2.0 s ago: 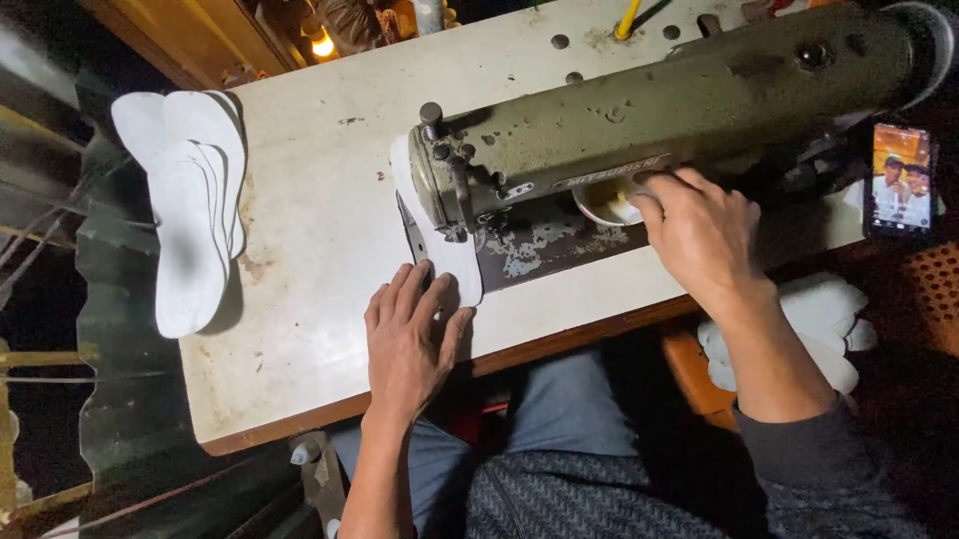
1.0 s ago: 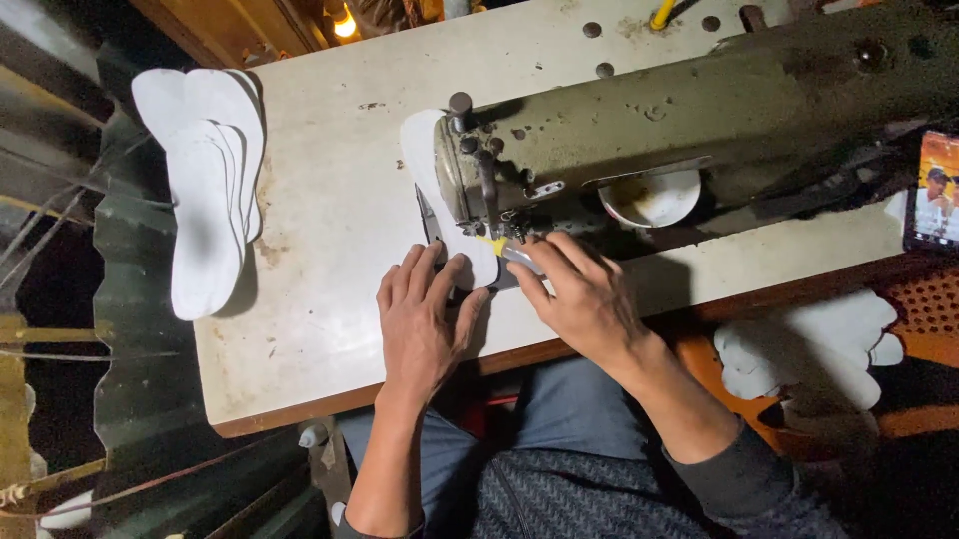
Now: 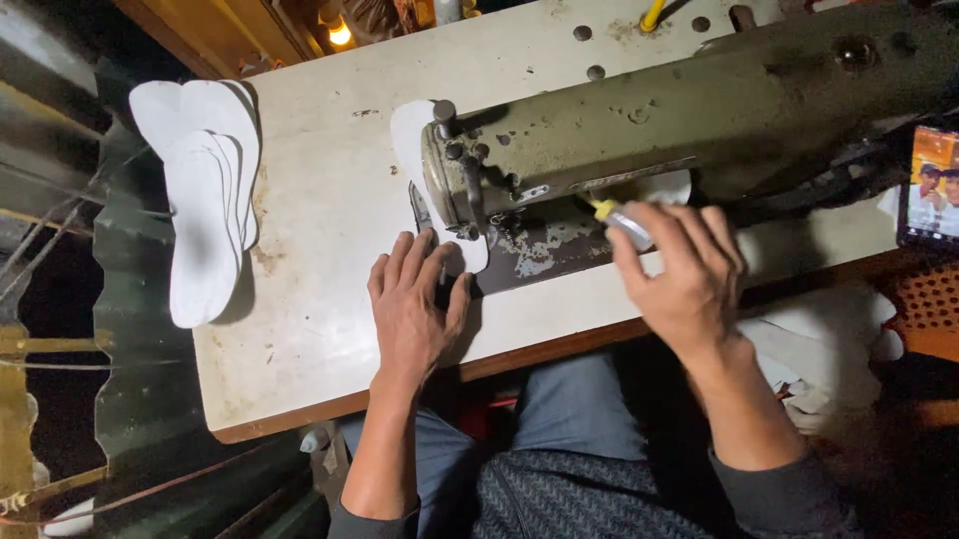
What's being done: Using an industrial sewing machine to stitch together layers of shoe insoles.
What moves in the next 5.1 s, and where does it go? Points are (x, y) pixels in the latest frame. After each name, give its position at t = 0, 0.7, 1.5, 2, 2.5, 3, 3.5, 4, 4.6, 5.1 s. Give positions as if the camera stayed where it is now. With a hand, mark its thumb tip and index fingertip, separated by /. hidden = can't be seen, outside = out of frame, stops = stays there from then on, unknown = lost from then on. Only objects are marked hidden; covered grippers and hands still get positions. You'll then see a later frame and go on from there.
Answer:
white shoe insole: (429, 189) (441, 177) (390, 209) (404, 276) (464, 298) (491, 293) (492, 292) (490, 288) (485, 276) (482, 267)
small oil applicator with yellow tip: (623, 223) (567, 293) hidden hidden hidden hidden hidden hidden hidden hidden
left hand: (467, 277)/(451, 249) (471, 269)/(455, 205) (466, 283)/(432, 229) (481, 307)/(438, 260) (518, 341)/(481, 299) (550, 374)/(517, 320) (541, 375)/(511, 315) (535, 366)/(508, 309) (528, 353)/(504, 299) (523, 342)/(498, 289)
right hand: (614, 227)/(627, 207) (547, 283)/(549, 259) (537, 278)/(537, 257) (536, 281)/(536, 260) (535, 279)/(538, 259) (528, 294)/(527, 276) (527, 308)/(521, 286) (529, 301)/(524, 281) stops

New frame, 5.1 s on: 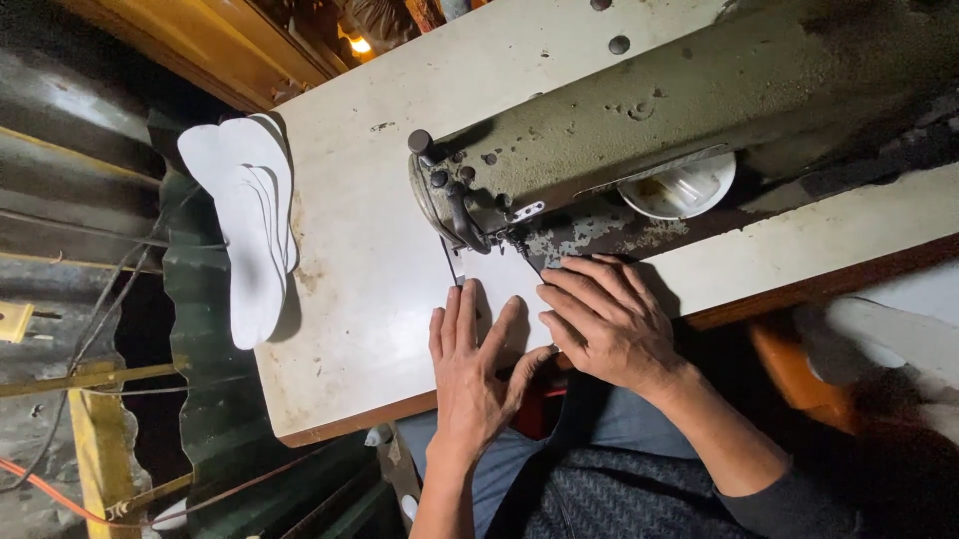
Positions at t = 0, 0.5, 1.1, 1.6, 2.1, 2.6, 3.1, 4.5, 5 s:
white shoe insole: (498, 279) (497, 272) (493, 264) (492, 260) (486, 248) (482, 225) (476, 209) (463, 187) (437, 194)
left hand: (546, 354)/(516, 299) (537, 345)/(489, 287) (528, 334)/(485, 280) (526, 321)/(480, 268) (524, 315)/(468, 260) (517, 308)/(461, 239) (509, 300)/(467, 233) (447, 252)/(450, 218) (452, 245)/(443, 200)
right hand: (543, 310)/(540, 288) (536, 321)/(538, 281) (536, 320)/(529, 295) (536, 320)/(530, 293) (530, 309)/(525, 287) (528, 311)/(519, 277) (524, 311)/(515, 273) (515, 307)/(512, 261) (510, 316)/(513, 264)

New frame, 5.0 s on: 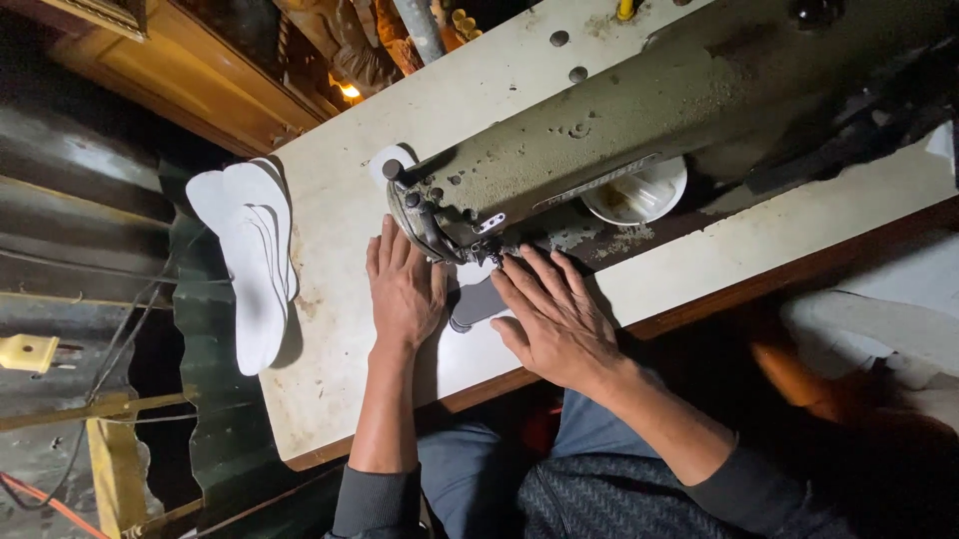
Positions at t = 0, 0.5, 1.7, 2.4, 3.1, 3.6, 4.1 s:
white shoe insole: (423, 219) (416, 221) (424, 309) (460, 311) (460, 322) (461, 319) (465, 310)
left hand: (439, 264)/(429, 224) (434, 265)/(428, 232) (453, 327)/(435, 304) (482, 380)/(462, 347) (477, 411)/(457, 384) (477, 409)/(461, 382) (484, 401)/(467, 373)

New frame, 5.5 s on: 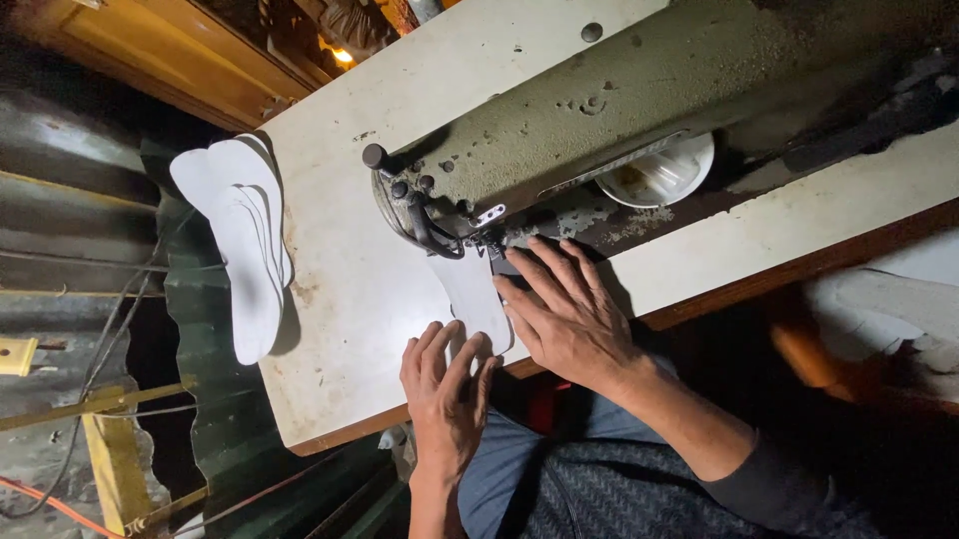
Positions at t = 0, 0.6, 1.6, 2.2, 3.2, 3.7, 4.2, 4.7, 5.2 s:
white shoe insole: (466, 277) (466, 267) (457, 264) (452, 259) (417, 202) (422, 181) (420, 160) (396, 161) (384, 152)
left hand: (492, 363)/(476, 338) (496, 347)/(479, 322) (499, 320)/(481, 295) (484, 306)/(475, 281) (467, 284)/(459, 262) (458, 271)/(453, 266) (448, 255)/(443, 236) (440, 249)/(422, 229) (419, 234)/(414, 213)
right hand: (509, 303)/(496, 277) (518, 299)/(499, 277) (532, 297)/(513, 270) (525, 300)/(512, 264) (509, 301)/(501, 268) (505, 302)/(499, 272) (490, 309)/(485, 275) (488, 316)/(484, 283) (486, 320)/(482, 289)

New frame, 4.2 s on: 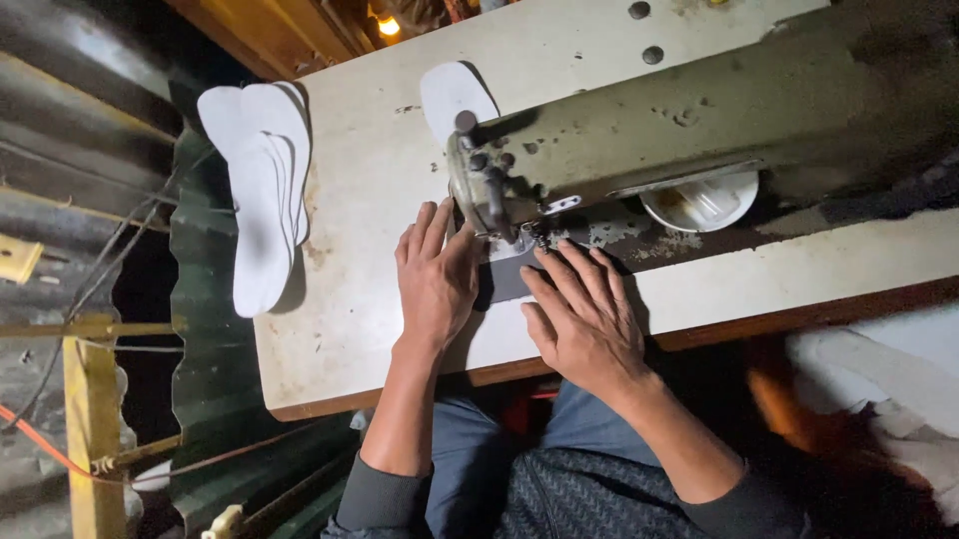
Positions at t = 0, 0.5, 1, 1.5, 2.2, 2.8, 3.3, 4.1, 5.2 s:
white shoe insole: (465, 147) (446, 141) (435, 129) (404, 225) (254, 226) (240, 228) stops
small oil applicator with yellow tip: hidden hidden hidden hidden (720, 210) (724, 202) (712, 200) (647, 244) (532, 251)
left hand: (479, 245)/(477, 225) (475, 238)/(459, 214) (455, 219)/(453, 197) (354, 311)/(351, 288) (373, 279)/(330, 305) (395, 302)/(372, 283) stops
right hand: (523, 304)/(522, 270) (518, 311)/(520, 278) (516, 315)/(517, 283) (526, 311)/(526, 281) (714, 220)/(727, 193) (718, 219)/(739, 212) (711, 213)/(735, 223) (638, 260)/(642, 240) (541, 264)/(537, 249)

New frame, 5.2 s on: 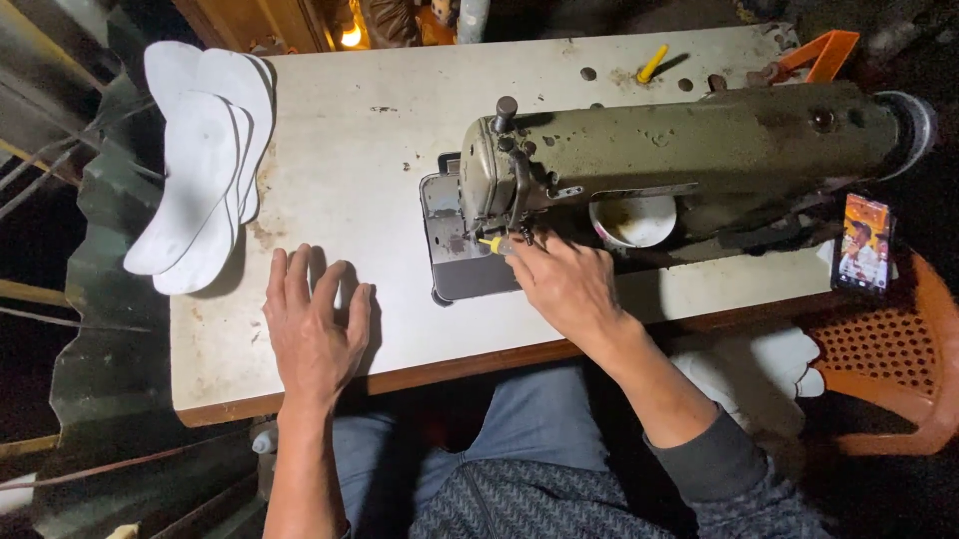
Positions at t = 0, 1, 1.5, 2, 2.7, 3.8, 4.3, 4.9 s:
small oil applicator with yellow tip: (506, 247) (654, 225) (656, 225) (653, 224) (650, 223) (515, 248) (513, 249) (577, 239)
right hand: (515, 259)/(510, 247) (652, 232)/(663, 220) (656, 229)/(666, 222) (653, 227)/(659, 224) (647, 230)/(658, 225) (516, 254)/(539, 264) (513, 253)/(526, 258) (567, 253)/(571, 242)

